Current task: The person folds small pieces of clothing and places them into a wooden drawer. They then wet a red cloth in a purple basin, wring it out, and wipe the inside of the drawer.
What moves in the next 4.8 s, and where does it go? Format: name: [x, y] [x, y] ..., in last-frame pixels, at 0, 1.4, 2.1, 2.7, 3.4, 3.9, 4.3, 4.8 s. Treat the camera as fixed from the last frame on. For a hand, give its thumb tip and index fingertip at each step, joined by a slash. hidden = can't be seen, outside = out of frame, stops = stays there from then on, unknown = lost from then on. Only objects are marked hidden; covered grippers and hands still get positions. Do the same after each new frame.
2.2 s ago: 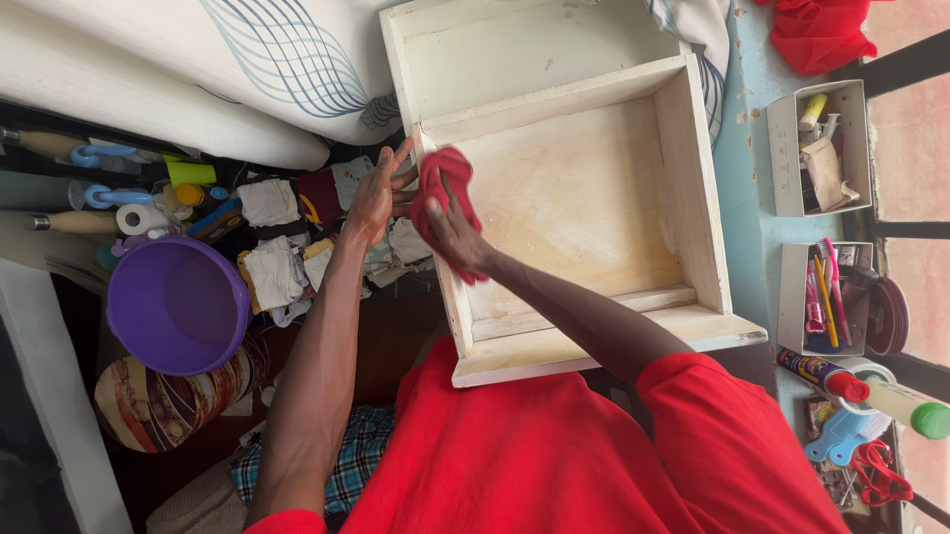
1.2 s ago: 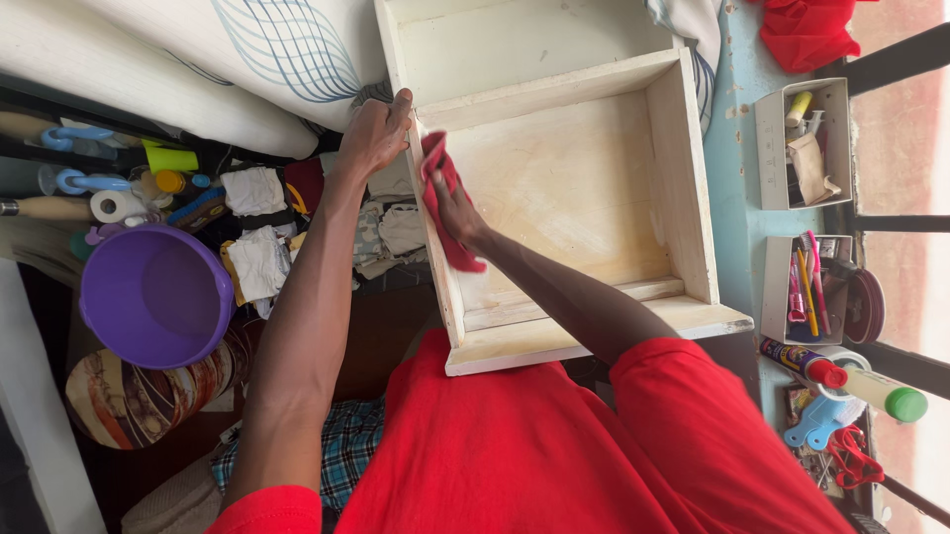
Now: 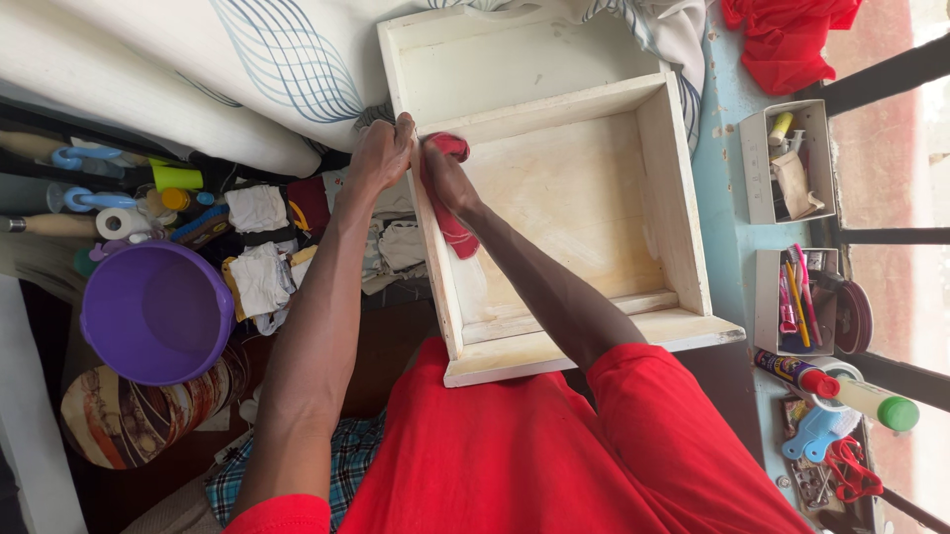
red cleaning cloth: [451, 200] [596, 143] [626, 129] [632, 195] [642, 190] [665, 205] [667, 194] [637, 301]
left hand: [405, 142]/[399, 123] [408, 157]/[411, 123] [635, 141]/[622, 130] [654, 170]/[661, 139] [674, 185]/[666, 175] [685, 154]/[681, 146] [684, 163]/[676, 149] [639, 316]/[642, 314]
right hand: [436, 137]/[423, 148] [644, 97]/[639, 89] [695, 214]/[719, 196] [698, 216]/[719, 201] [701, 215]/[720, 198] [710, 211]/[725, 195] [716, 221]/[713, 197] [715, 217]/[712, 199]

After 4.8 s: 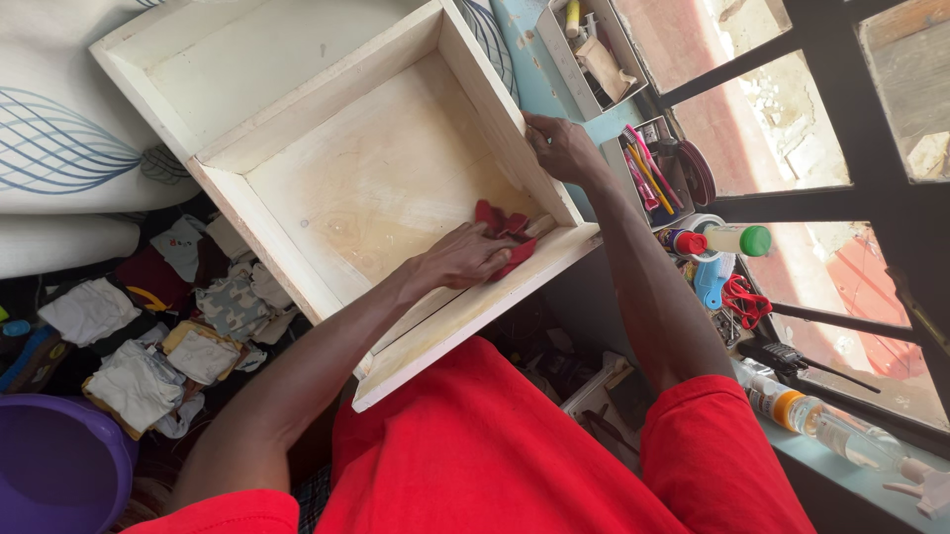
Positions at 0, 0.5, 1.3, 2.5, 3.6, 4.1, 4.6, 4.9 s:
red cleaning cloth: [503, 240] [413, 301] [421, 290] [379, 297] [544, 252] [606, 237] [409, 346] [339, 374]
left hand: [509, 255]/[515, 249] [419, 310]/[446, 287] [448, 298]/[449, 278] [377, 317]/[397, 303] [546, 250]/[565, 223] [615, 243]/[625, 213] [431, 364]/[432, 338] [362, 409]/[360, 372]
right hand: [529, 130]/[521, 113] [531, 130]/[524, 114] [532, 131]/[524, 116] [534, 132]/[522, 118] [620, 187]/[631, 151] [679, 201]/[686, 163] [653, 183]/[646, 153] [636, 182]/[615, 152]

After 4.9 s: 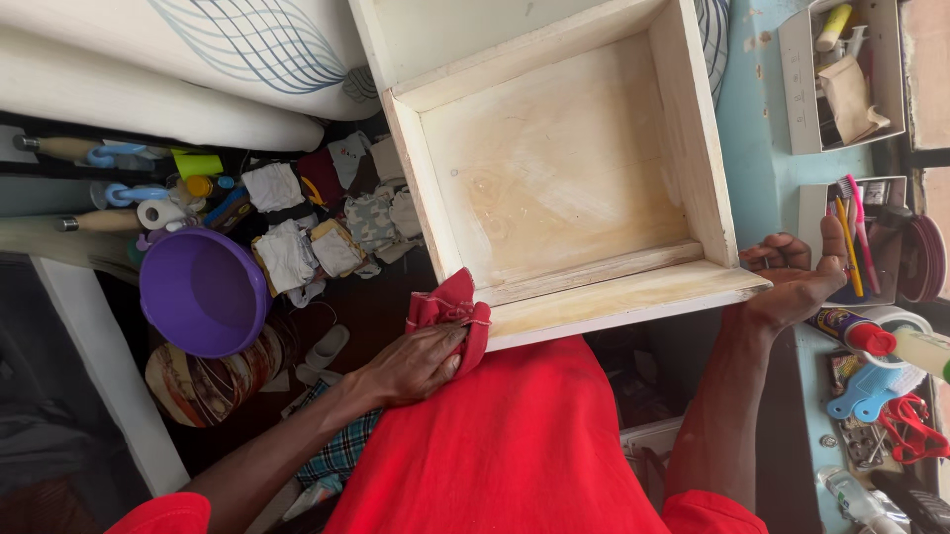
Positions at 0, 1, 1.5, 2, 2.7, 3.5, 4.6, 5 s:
red cleaning cloth: [451, 317] [417, 224] [431, 85] [595, 44] [731, 203] [282, 288] outside outside
left hand: [459, 357]/[467, 324] [440, 255]/[412, 217] [445, 81]/[445, 52] [678, 21]/outside [771, 271]/[794, 267] [196, 300]/[159, 250] outside outside
right hand: [842, 266]/[829, 224] [834, 259]/[810, 222] [846, 263]/[827, 226] [842, 276]/[823, 241] [872, 270]/[885, 247] [405, 244]/[394, 224] outside [70, 334]/[70, 333]

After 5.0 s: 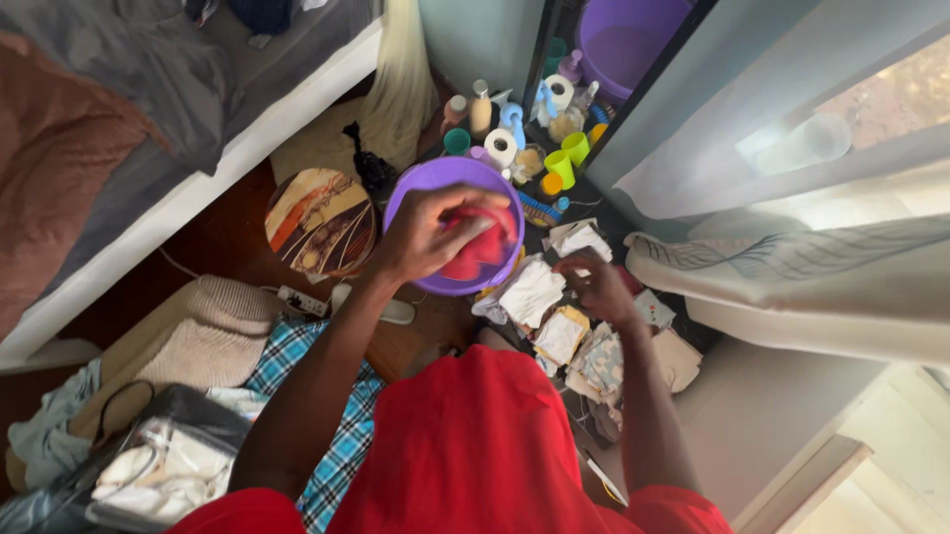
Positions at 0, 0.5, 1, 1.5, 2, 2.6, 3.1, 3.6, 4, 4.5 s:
red cleaning cloth: [475, 240] [447, 187] [472, 170] [480, 182] [482, 189] [476, 185] [478, 208] [471, 215] [476, 221] [486, 211]
left hand: [492, 228]/[503, 217] [444, 165]/[458, 151] [431, 145]/[440, 136] [471, 195]/[478, 175] [478, 198]/[487, 182] [470, 195]/[473, 214] [474, 208]/[480, 220] [485, 210]/[488, 217] [480, 212]/[478, 218] [453, 215]/[456, 220]
right hand: [558, 271]/[552, 263] [472, 200]/[453, 177] [518, 198]/[513, 197] [487, 211]/[504, 213] [483, 200]/[499, 193] [487, 184]/[490, 189] [501, 199]/[486, 204] [464, 199]/[463, 210] [507, 203]/[497, 216] [461, 205]/[470, 203]

